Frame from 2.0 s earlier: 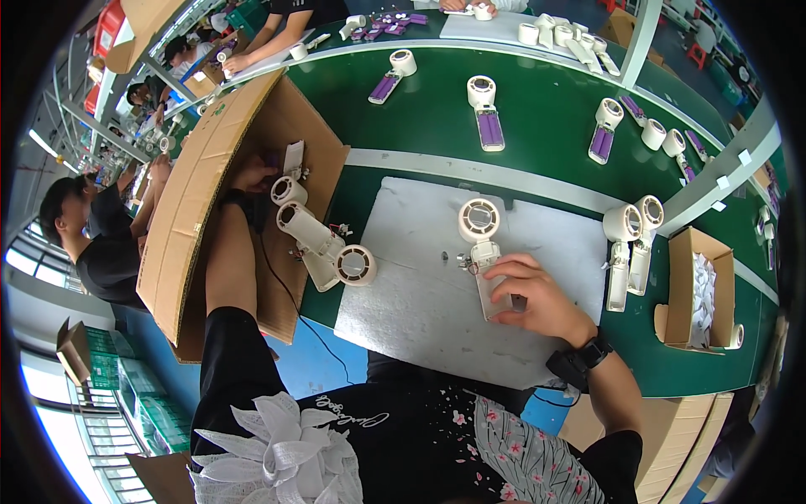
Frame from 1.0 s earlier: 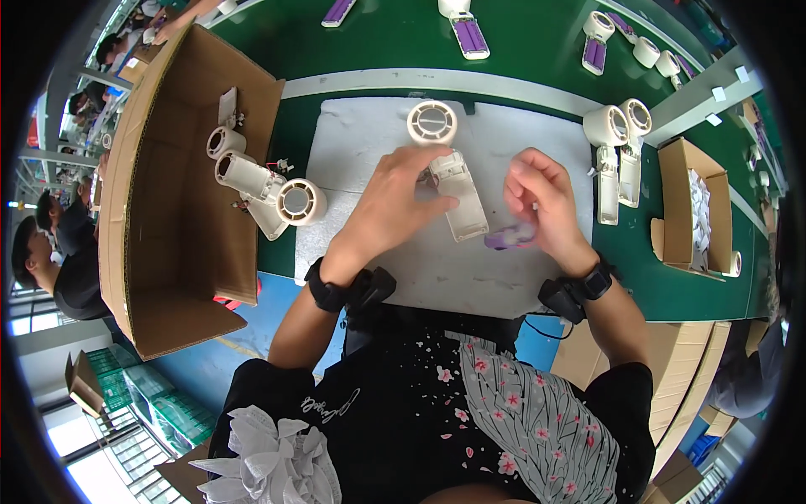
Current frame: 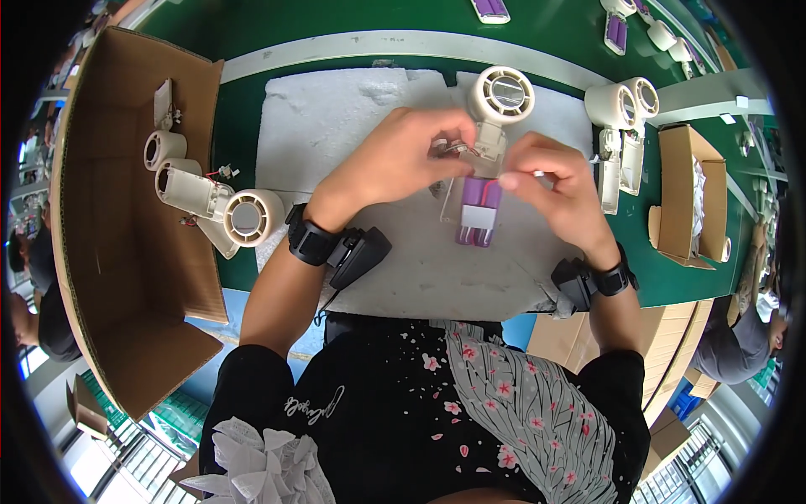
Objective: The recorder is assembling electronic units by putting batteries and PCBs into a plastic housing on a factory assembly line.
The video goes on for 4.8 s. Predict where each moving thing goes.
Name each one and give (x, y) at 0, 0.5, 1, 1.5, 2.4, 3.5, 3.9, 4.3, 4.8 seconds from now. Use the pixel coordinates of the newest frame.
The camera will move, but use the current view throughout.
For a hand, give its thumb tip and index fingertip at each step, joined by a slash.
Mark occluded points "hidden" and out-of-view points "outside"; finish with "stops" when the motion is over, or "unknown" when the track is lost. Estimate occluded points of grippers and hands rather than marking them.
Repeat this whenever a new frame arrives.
white handheld fan housing: (490, 139) (496, 147) stops
purple battery pack: (479, 212) (553, 174) (533, 184) (530, 189) (525, 190) (543, 199) (541, 205) (531, 200) (519, 193)
small green circuit board: (451, 147) (470, 158) (466, 159) (467, 160) (476, 159) (469, 157) (468, 153) (478, 157) (487, 158)
white adhesive backing paper: (479, 217) hidden hidden hidden hidden (550, 202) hidden hidden hidden
left hand: (469, 173)/(468, 143) (486, 183)/(474, 157) (473, 181)/(476, 156) (473, 181)/(480, 155) (474, 174)/(491, 164) (477, 170)/(475, 164) (476, 170)/(477, 161) (486, 179)/(497, 161) (481, 164)/(482, 157)
right hand: (497, 182)/(513, 185) (519, 159)/(533, 152) (495, 168)/(492, 156) (494, 178)/(490, 166) (492, 181)/(490, 168) (513, 216)/(535, 183) (519, 191)/(522, 184) (499, 174)/(500, 174) (502, 168)/(500, 159)

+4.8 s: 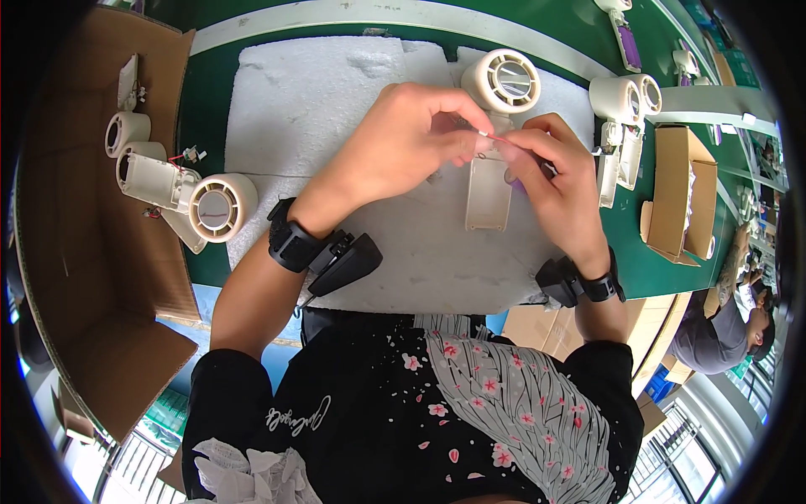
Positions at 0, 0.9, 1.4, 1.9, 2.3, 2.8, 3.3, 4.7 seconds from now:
small green circuit board: (484, 141) (476, 134) (472, 146) (479, 162) (490, 168) (503, 162) (505, 164) (492, 176)
left hand: (478, 147)/(478, 139) (464, 157)/(483, 126) (459, 169)/(475, 134) (458, 181)/(478, 145) (452, 178)/(488, 139) (464, 170)/(497, 135) (459, 173)/(488, 143) (456, 182)/(486, 143)
right hand: (501, 153)/(498, 143) (492, 167)/(486, 156) (494, 182)/(486, 167) (497, 194)/(496, 179) (495, 199)/(491, 181) (487, 186)/(504, 140) (489, 187)/(508, 143) (504, 193)/(499, 161)

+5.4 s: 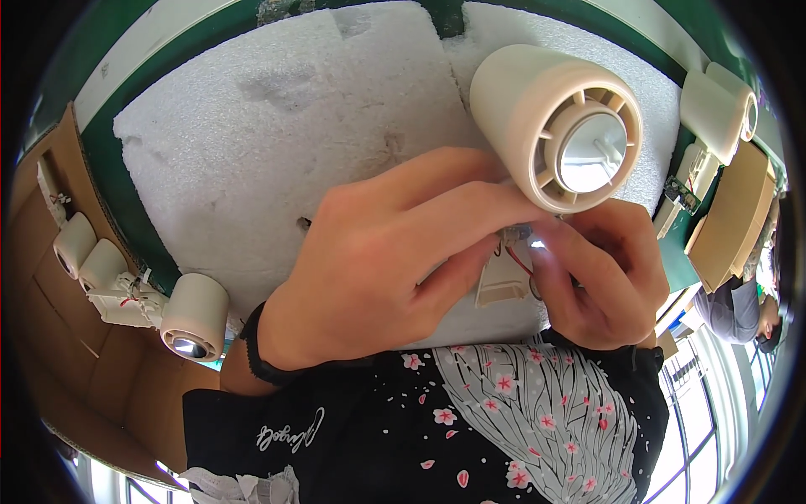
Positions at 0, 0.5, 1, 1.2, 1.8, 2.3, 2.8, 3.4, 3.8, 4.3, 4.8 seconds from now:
white handheld fan housing: (535, 183) (535, 183) (530, 185) (526, 185) (532, 187) (506, 143) (499, 142) (498, 124) (503, 131) (486, 119) (477, 111)
purple battery pack: hidden hidden (582, 262) (586, 261) (587, 259) (572, 203) (574, 190) (571, 181) (573, 183) (556, 178) (566, 173)
small green circuit board: (524, 237) (524, 235) (533, 233) (542, 215) (550, 213) (509, 185) (504, 171) (494, 150) (498, 153) (476, 133) (473, 127)
white adhesive backing paper: hidden hidden hidden hidden hidden hidden (608, 211) (612, 238) (612, 247) (619, 240) hidden
left hand: (473, 234)/(519, 203) (475, 229)/(519, 204) (469, 223)/(524, 204) (463, 231)/(533, 221) (468, 238)/(544, 223) (455, 202)/(511, 177) (459, 199)/(509, 178) (466, 167)/(513, 145) (469, 166)/(513, 145) (447, 153)/(491, 125) (445, 144)/(487, 109)
right hand: (540, 242)/(535, 215) (546, 242)/(537, 211) (541, 238)/(557, 208) (537, 228)/(573, 211) (532, 244)/(560, 196) (570, 236)/(590, 201) (580, 225)/(590, 212) (582, 206)/(590, 196) (580, 210)/(589, 206) (582, 191)/(593, 183) (691, 36)/(699, 24)

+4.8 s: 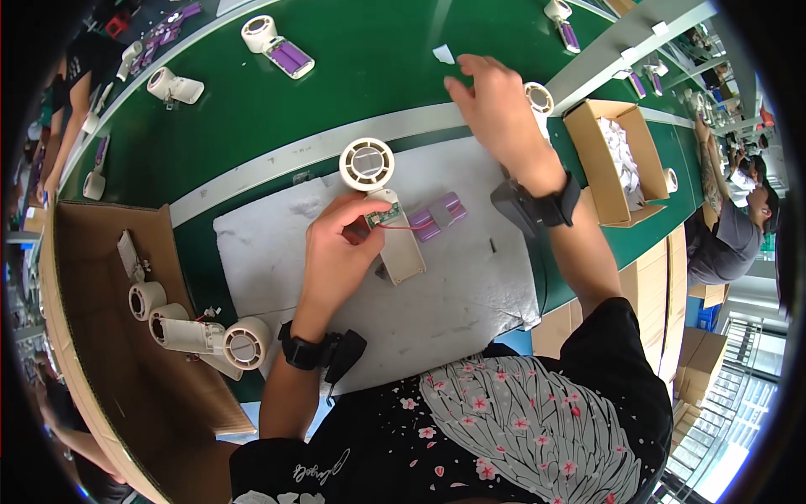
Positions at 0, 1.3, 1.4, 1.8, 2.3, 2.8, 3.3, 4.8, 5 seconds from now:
white handheld fan housing: (383, 208) (391, 212) (391, 211) (395, 213) (396, 213) (401, 211) (404, 209) (451, 23) (451, 23)
purple battery pack: (437, 217) (448, 255) (441, 261) (418, 269) (421, 266) (424, 265) (428, 264) (457, 31) (457, 31)
white adhesive backing paper: (443, 54) hidden hidden hidden hidden hidden (442, 75) stops
left hand: (376, 229)/(385, 204) (379, 235)/(385, 205) (379, 232)/(384, 204) (376, 233)/(387, 211) (374, 233)/(385, 211) (380, 245)/(388, 209) (388, 257)/(392, 208) (392, 212)/(395, 193) (407, 207)/(409, 196)
right hand: (457, 107)/(460, 94) (464, 284)/(411, 215) (459, 288)/(409, 224) (432, 289)/(395, 235) (433, 283)/(413, 252) (434, 284)/(433, 264) (428, 279)/(412, 242) (357, 84)/(343, 55) (336, 47)/(326, 24)

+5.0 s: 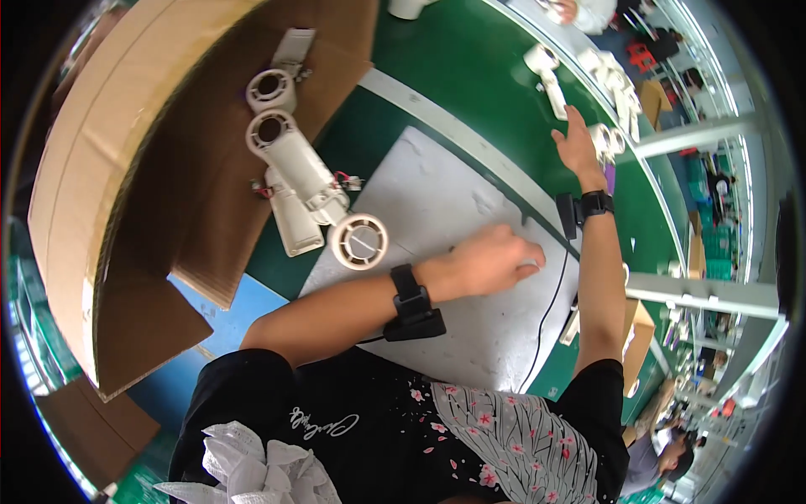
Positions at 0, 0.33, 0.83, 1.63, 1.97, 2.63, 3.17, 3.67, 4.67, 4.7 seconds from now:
white handheld fan housing: (548, 78) (556, 105) (546, 263) (533, 281) (536, 281) (542, 280) (536, 269) (534, 269) (529, 260) (527, 263)
purple battery pack: (258, 78) (258, 78) (258, 78) (244, 86) (208, 77) (602, 322) (598, 327) (612, 333) (520, 302) (520, 305)
small green circuit board: hidden hidden (513, 282) (513, 282) (513, 282) (496, 268) (491, 261) (490, 258) (490, 274) (490, 276)
left hand: (530, 269)/(537, 264) (538, 277)/(543, 273) (443, 183)/(455, 165) (247, 94)/(254, 73) (202, 80)/(201, 67) (485, 284)/(514, 249) (490, 274)/(497, 258) (488, 274)/(487, 260) (483, 296)/(496, 279) (481, 295)/(494, 278)
right hand: (555, 125)/(565, 106) (550, 134)/(556, 133) (513, 302)/(529, 303) (486, 301)/(491, 302) (486, 306)/(492, 305) (556, 278)/(540, 292) (586, 319)/(603, 310) (597, 324)/(612, 312) (494, 294)/(506, 284) (494, 294)/(505, 284)

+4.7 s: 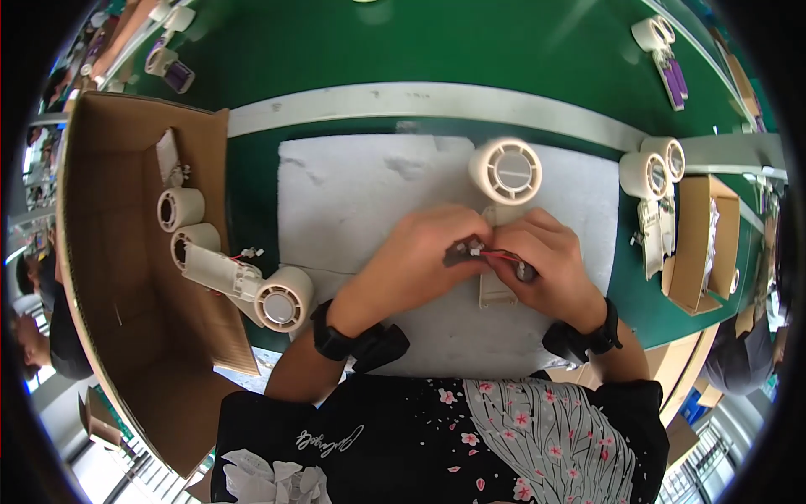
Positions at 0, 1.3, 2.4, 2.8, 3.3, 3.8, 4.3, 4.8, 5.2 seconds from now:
white handheld fan housing: (502, 218) (505, 218) (505, 226) (497, 252) (509, 240) (508, 233) (507, 224) (504, 219) (503, 215)
purple battery pack: (525, 270) hidden hidden hidden hidden (559, 234) (549, 259) hidden hidden
small green circuit board: (470, 248) (478, 249) (470, 253) (467, 255) (473, 247) (480, 239) (486, 230) stops
left hand: (478, 268)/(483, 243) (468, 263)/(485, 243) (476, 245)/(487, 223) (498, 234)/(505, 218) (512, 227)/(523, 200) (507, 223)/(517, 188) (491, 240)/(504, 207) (479, 246)/(493, 212) (478, 242)/(486, 209)
right hand: (497, 258)/(498, 247) (502, 261)/(497, 251) (514, 234)/(511, 220) (519, 218)/(511, 210) (553, 196)/(548, 174) (554, 188)/(550, 166) (514, 233)/(509, 222) (506, 240)/(497, 229) (501, 242)/(496, 232)

